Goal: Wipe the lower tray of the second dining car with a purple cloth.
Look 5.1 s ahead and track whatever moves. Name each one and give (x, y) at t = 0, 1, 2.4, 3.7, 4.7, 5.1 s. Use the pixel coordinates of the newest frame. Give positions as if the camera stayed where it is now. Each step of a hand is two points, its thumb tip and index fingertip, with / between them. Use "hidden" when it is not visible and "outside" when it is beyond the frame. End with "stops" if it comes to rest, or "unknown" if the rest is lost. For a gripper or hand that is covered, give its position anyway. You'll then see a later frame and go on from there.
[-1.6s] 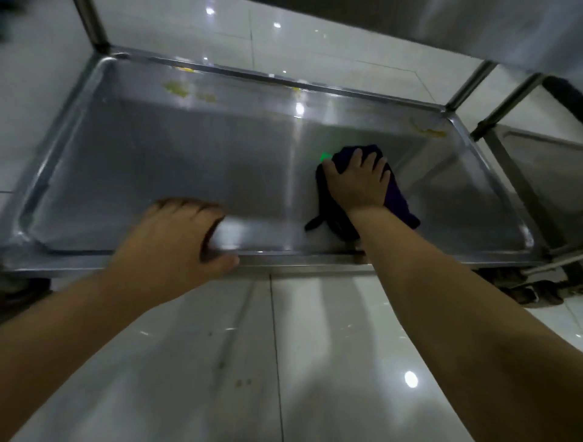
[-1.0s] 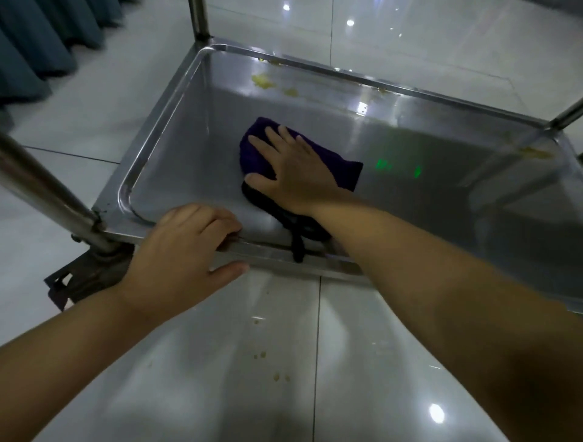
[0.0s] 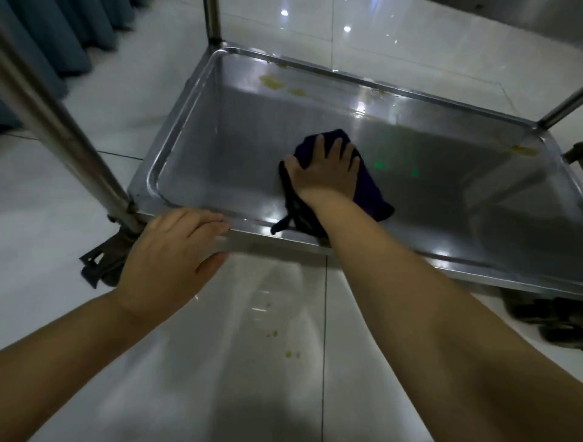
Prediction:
purple cloth: (330, 182) (464, 256) (220, 157) (332, 171) (189, 189) (279, 213)
left hand: (223, 250)/(221, 230) (269, 262)/(264, 239) (144, 212)/(169, 208) (168, 235)/(177, 221) (111, 278)/(122, 265) (200, 285)/(205, 276)
right hand: (290, 157)/(321, 135) (431, 236)/(456, 217) (173, 152)/(182, 112) (296, 144)/(326, 124) (132, 212)/(128, 158) (246, 245)/(229, 191)

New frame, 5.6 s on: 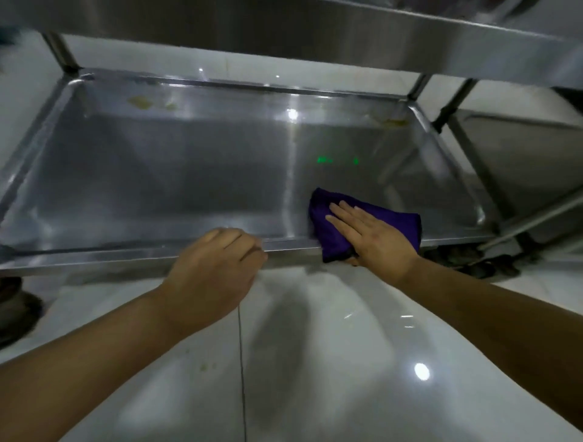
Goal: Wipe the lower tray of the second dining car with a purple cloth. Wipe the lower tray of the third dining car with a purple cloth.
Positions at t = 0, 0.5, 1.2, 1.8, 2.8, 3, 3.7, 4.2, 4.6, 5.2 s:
purple cloth: (363, 225) (466, 231) hidden hidden hidden hidden hidden hidden outside outside
left hand: (252, 263)/(257, 258) (391, 243)/(397, 245) unknown
right hand: (350, 265)/(334, 220) (473, 249)/(442, 211) unknown

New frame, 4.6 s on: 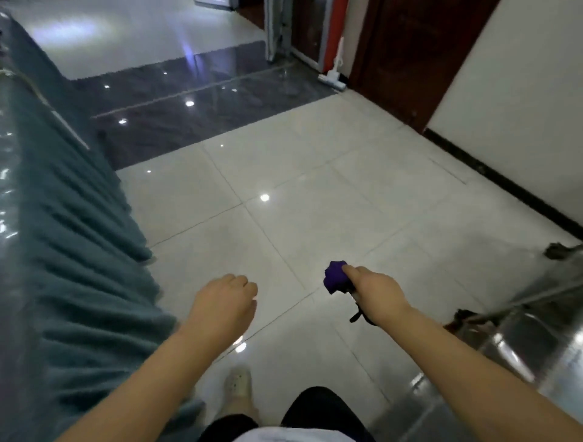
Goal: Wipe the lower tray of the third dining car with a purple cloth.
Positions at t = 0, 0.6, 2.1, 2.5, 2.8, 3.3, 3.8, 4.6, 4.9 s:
purple cloth: (340, 279) (452, 305) (357, 419) (355, 437) outside outside outside outside outside
left hand: (237, 315)/(240, 310) (374, 239)/(381, 234) (392, 359)/(395, 368) (388, 387)/(388, 396) (392, 398)/(389, 403) (391, 401)/(389, 408) stops
right hand: (355, 285)/(346, 275) (454, 316)/(460, 307) (356, 413)/(359, 425) (357, 429)/outside outside outside (376, 438)/outside outside outside

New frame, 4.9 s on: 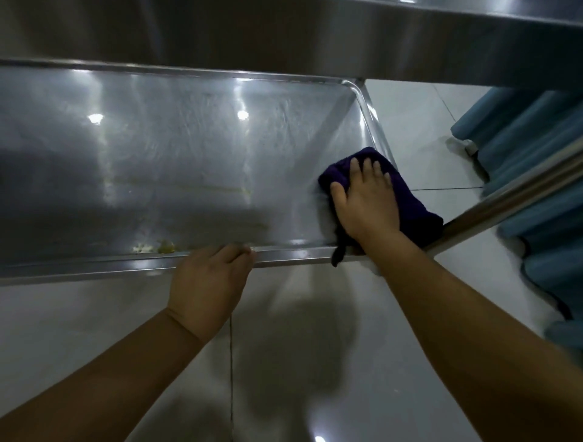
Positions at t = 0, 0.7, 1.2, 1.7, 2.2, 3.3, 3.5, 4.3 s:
purple cloth: (375, 200) (373, 220) (307, 250) (342, 253) (227, 252) (305, 186) (353, 196) (228, 190)
left hand: (239, 264)/(248, 259) (210, 272)/(224, 259) (207, 274)/(224, 261) (196, 282)/(217, 264) (104, 292)/(125, 272) (124, 286)/(152, 263) (119, 287)/(148, 261) outside/(41, 267)
right hand: (336, 183)/(357, 159) (345, 208)/(352, 179) (285, 272)/(281, 237) (316, 270)/(318, 236) (218, 286)/(200, 249) (266, 175)/(271, 148) (317, 173)/(332, 150) (191, 181)/(200, 151)

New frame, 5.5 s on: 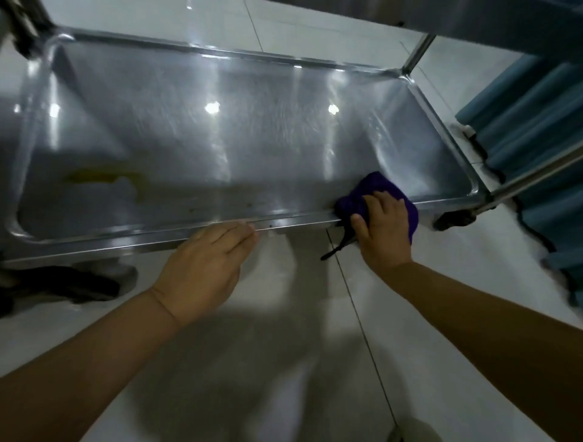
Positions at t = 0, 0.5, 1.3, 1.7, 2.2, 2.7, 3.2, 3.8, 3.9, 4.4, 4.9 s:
purple cloth: (376, 209) (226, 219) (189, 179) (200, 153) (101, 147) (82, 188) (82, 150) (177, 222) (203, 222) (90, 232) (289, 215)
left hand: (230, 255)/(250, 232) (114, 273)/(121, 239) (104, 265)/(120, 239) (55, 256)/(54, 239) (51, 283)/(58, 243) outside/(9, 283) outside outside/(13, 299) outside/(21, 300) outside (117, 272)/(126, 255)
right hand: (354, 214)/(360, 205) (181, 233)/(185, 194) (143, 176)/(158, 136) (157, 148)/(165, 108) (44, 152)/(45, 106) (35, 202)/(17, 177) (21, 149)/(23, 110) (171, 264)/(117, 232) (175, 268)/(152, 230) (11, 278)/outside (255, 245)/(247, 207)

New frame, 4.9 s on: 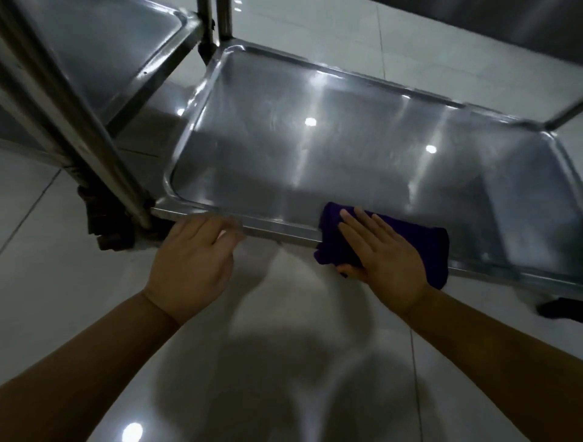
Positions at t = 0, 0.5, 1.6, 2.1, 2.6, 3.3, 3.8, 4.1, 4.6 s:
purple cloth: (383, 244) (427, 260) (348, 189) (211, 140) (382, 167) (246, 172) (428, 203) (498, 243) (322, 217)
left hand: (226, 245)/(235, 233) (238, 243)/(250, 232) (178, 229)/(187, 211) (173, 231)/(189, 211) (219, 226)/(228, 210) (186, 242)/(195, 228) (283, 250)/(292, 235) (298, 252)/(309, 238) (214, 244)/(224, 228)
right hand: (340, 262)/(343, 223) (372, 261)/(386, 231) (310, 158)/(336, 139) (148, 135)/(162, 101) (346, 139)/(366, 121) (200, 160)/(210, 127) (394, 181)/(405, 156) (465, 217)/(487, 195) (268, 225)/(277, 181)

